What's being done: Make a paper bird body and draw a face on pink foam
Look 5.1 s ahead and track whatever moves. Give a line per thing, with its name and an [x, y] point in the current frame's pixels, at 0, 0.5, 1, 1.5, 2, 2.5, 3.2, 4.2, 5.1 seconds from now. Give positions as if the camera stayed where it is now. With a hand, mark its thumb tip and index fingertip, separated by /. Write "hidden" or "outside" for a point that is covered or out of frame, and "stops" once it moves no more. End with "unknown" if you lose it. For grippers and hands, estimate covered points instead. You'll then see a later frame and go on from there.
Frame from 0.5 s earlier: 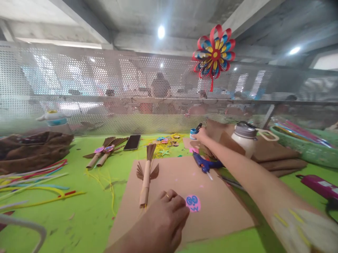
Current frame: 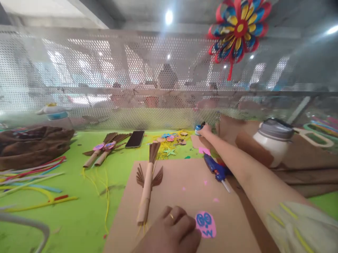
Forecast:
pink foam face with blue drawing: [205, 224] [205, 224] [205, 224] [207, 227] [204, 221] [205, 220] [206, 221] [208, 224] [210, 200]
left hand: [194, 242]/[198, 243] outside/[209, 251] outside/[212, 251] outside/[211, 252] [207, 245]/[199, 227] [207, 238]/[201, 221] [207, 241]/[203, 230] [209, 246]/[206, 228] [148, 188]/[144, 183]

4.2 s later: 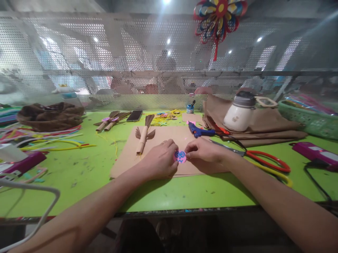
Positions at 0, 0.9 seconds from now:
pink foam face with blue drawing: [181, 157] [184, 145]
left hand: [176, 160]/[177, 155] [141, 139]/[139, 138]
right hand: [187, 157]/[188, 160] [190, 145]/[190, 149]

